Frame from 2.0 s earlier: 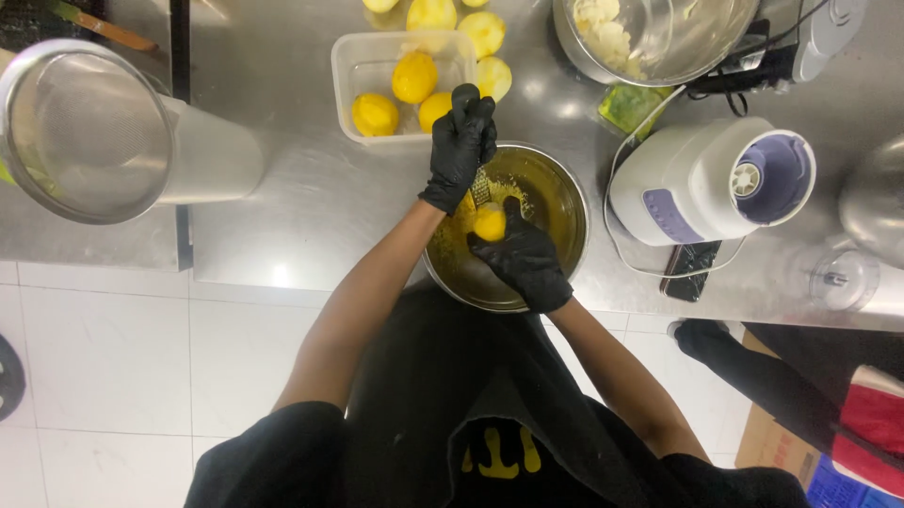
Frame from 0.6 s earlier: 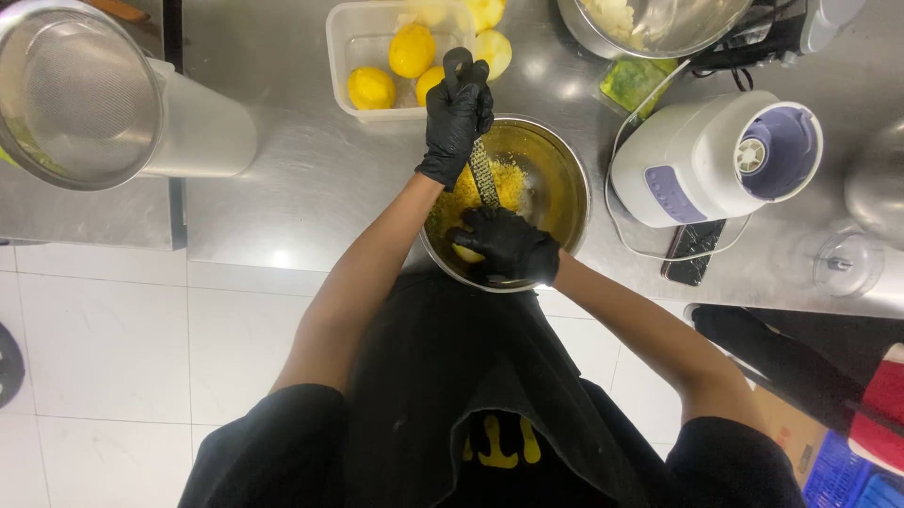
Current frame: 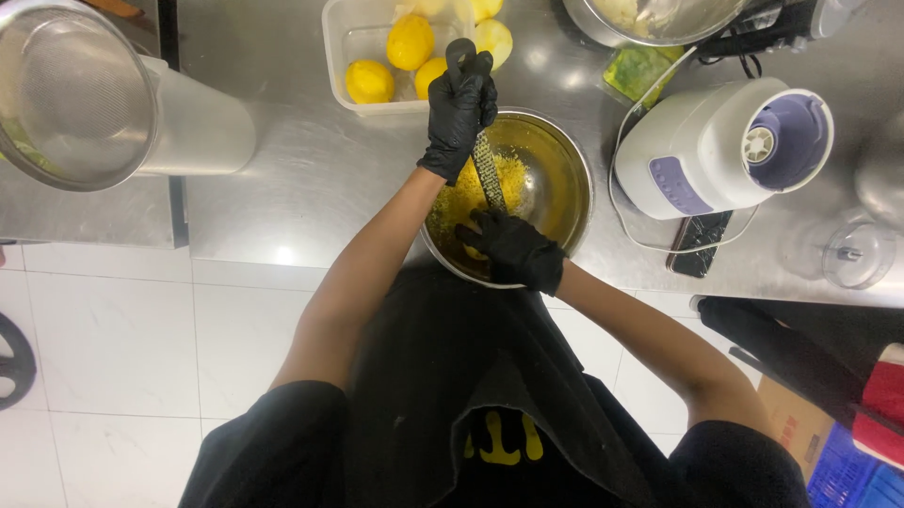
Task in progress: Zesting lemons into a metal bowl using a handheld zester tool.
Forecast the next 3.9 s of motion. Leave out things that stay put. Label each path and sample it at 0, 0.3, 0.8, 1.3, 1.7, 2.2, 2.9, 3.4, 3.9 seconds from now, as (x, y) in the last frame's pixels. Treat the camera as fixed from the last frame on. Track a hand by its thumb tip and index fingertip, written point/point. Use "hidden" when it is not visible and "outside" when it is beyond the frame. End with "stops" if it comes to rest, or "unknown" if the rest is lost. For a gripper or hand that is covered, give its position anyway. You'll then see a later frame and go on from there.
partly zested lemon: (476, 248) (478, 250) (536, 205) (520, 193) (492, 184) (484, 158) (495, 201) (488, 182) (475, 172)
right hand: (472, 254)/(460, 227) (490, 272)/(465, 225) (560, 191)/(528, 176) (519, 202)/(527, 156) (469, 191)/(508, 146) (461, 175)/(495, 118) (476, 206)/(507, 164) (467, 195)/(501, 145) (461, 192)/(489, 146)

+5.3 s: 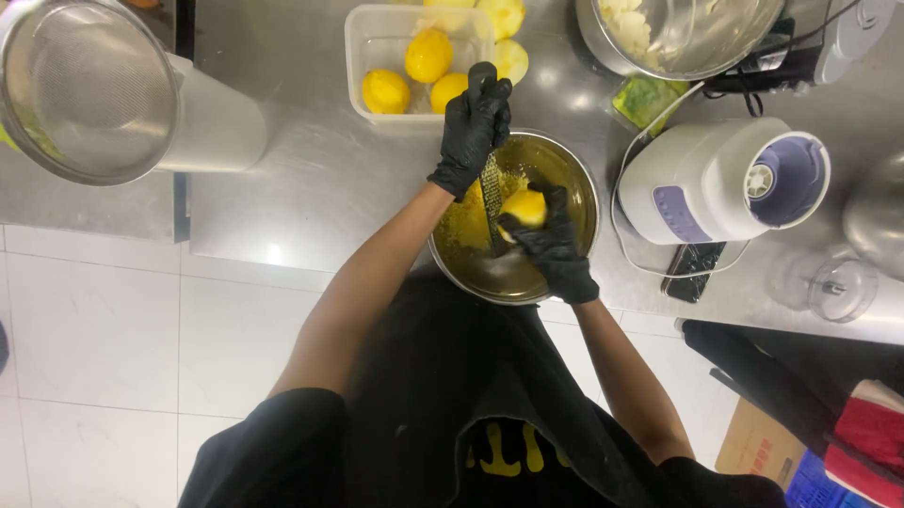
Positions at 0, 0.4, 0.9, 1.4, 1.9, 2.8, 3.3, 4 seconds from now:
partly zested lemon: (524, 213) (531, 209) (492, 183) (497, 200) (506, 189) (502, 208) (507, 224) (542, 231)
left hand: (501, 84)/(503, 92) (501, 82)/(500, 102) (504, 82)/(504, 98) (501, 86)/(505, 95) (512, 90)/(510, 106) (504, 92)/(508, 102) (508, 90)/(508, 114) (505, 95)/(509, 97)
right hand: (507, 225)/(537, 188) (543, 238)/(530, 214) (472, 198)/(504, 154) (474, 206)/(509, 156) (486, 208)/(514, 162) (479, 212)/(511, 177) (498, 240)/(500, 214) (546, 226)/(526, 196)

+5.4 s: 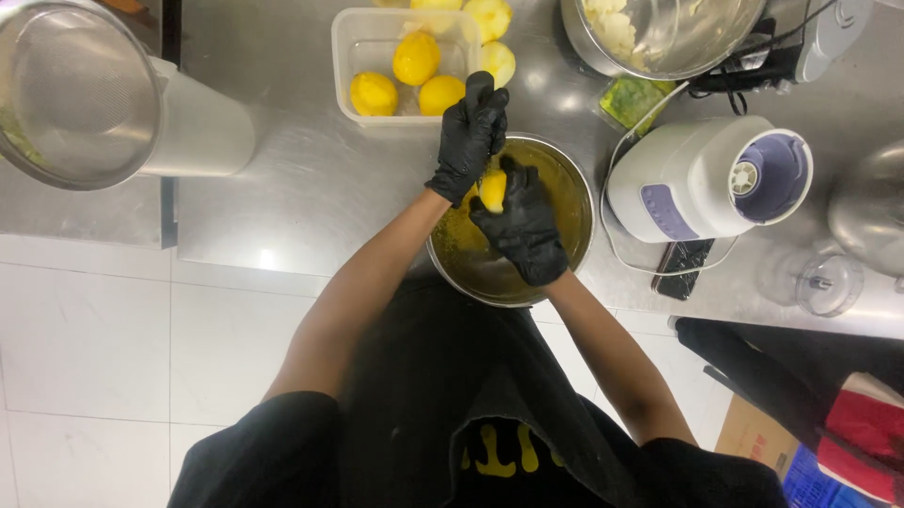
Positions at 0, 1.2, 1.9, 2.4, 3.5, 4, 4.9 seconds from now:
partly zested lemon: (493, 190) (490, 177) (522, 223) (541, 228) (502, 209) (498, 182) (496, 228)
left hand: (498, 95)/(502, 100) (488, 89)/(494, 102) (502, 88)/(495, 116) (497, 94)/(507, 92) (509, 94)/(512, 112) (507, 89)/(505, 101) (491, 78)/(491, 109)
right hand: (475, 204)/(505, 157) (465, 205)/(505, 164) (509, 249)/(533, 204) (565, 236)/(526, 186) (475, 209)/(515, 175) (472, 195)/(513, 159) (471, 234)/(503, 192)

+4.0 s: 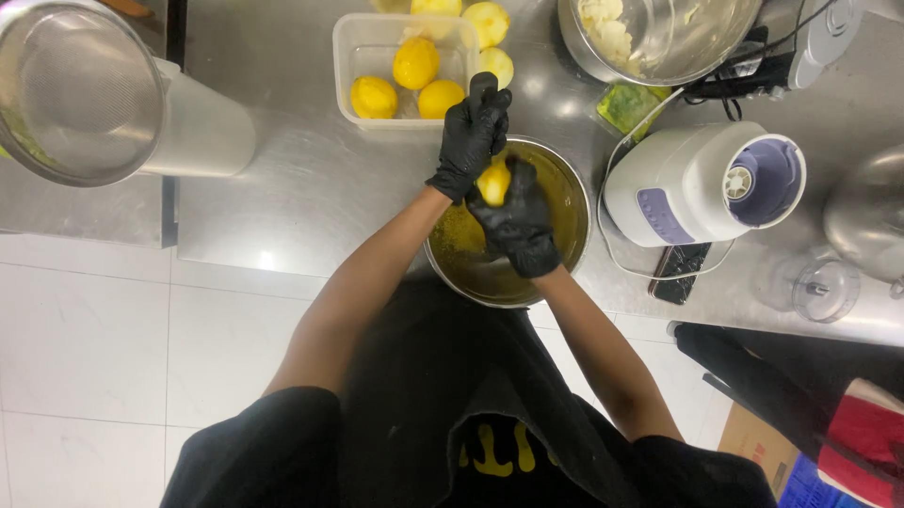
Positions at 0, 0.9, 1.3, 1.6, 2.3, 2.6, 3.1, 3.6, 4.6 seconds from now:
partly zested lemon: (494, 183) (493, 229) (498, 234) (499, 193) (552, 223) (509, 189) (494, 188) (488, 198) (533, 237)
left hand: (501, 92)/(500, 103) (485, 81)/(486, 111) (489, 88)/(495, 102) stops
right hand: (469, 197)/(509, 160) (469, 235)/(500, 193) (482, 239)/(497, 204) (477, 203)/(507, 172) (576, 235)/(545, 182) (479, 199)/(517, 154) (469, 202)/(508, 153) (469, 208)/(506, 172) (520, 233)/(515, 202)

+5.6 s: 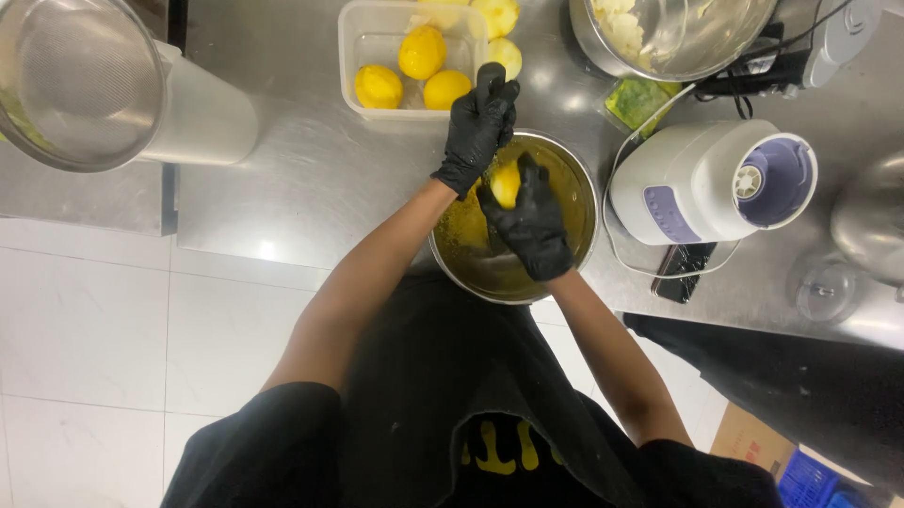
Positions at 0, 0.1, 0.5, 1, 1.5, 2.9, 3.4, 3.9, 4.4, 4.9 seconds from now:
partly zested lemon: (506, 185) (501, 186) (500, 206) (498, 223) (519, 225) (506, 186) (499, 176) (501, 235) (502, 196) (491, 223)
right hand: (484, 194)/(524, 158) (477, 200)/(518, 159) (480, 210)/(509, 177) (475, 232)/(510, 198) (512, 236)/(524, 197) (482, 191)/(522, 153) (480, 194)/(512, 157) (477, 240)/(506, 199) (474, 207)/(513, 163) (475, 221)/(508, 186)

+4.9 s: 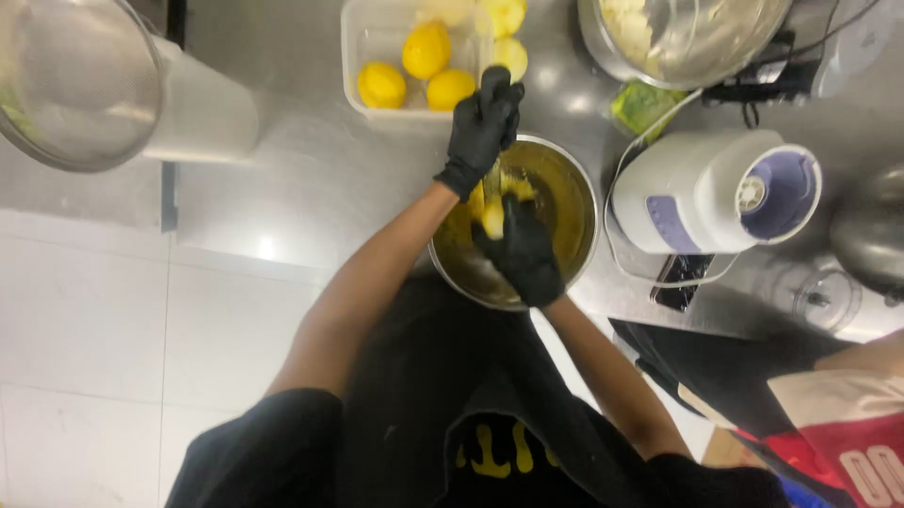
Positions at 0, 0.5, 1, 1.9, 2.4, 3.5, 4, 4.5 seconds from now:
partly zested lemon: (493, 220) (500, 224) (530, 224) (501, 189) (503, 224) (497, 222) (500, 179) (500, 209)
left hand: (515, 93)/(519, 88) (523, 89)/(520, 98) (519, 85)/(515, 101) (517, 88)/(514, 102) (511, 88)/(505, 114) (513, 90)/(514, 94) stops
right hand: (477, 217)/(510, 182) (481, 231)/(510, 198) (538, 233)/(539, 203) (479, 206)/(507, 173) (482, 230)/(514, 197) (475, 233)/(508, 207) (482, 200)/(515, 166) (479, 218)/(513, 193)

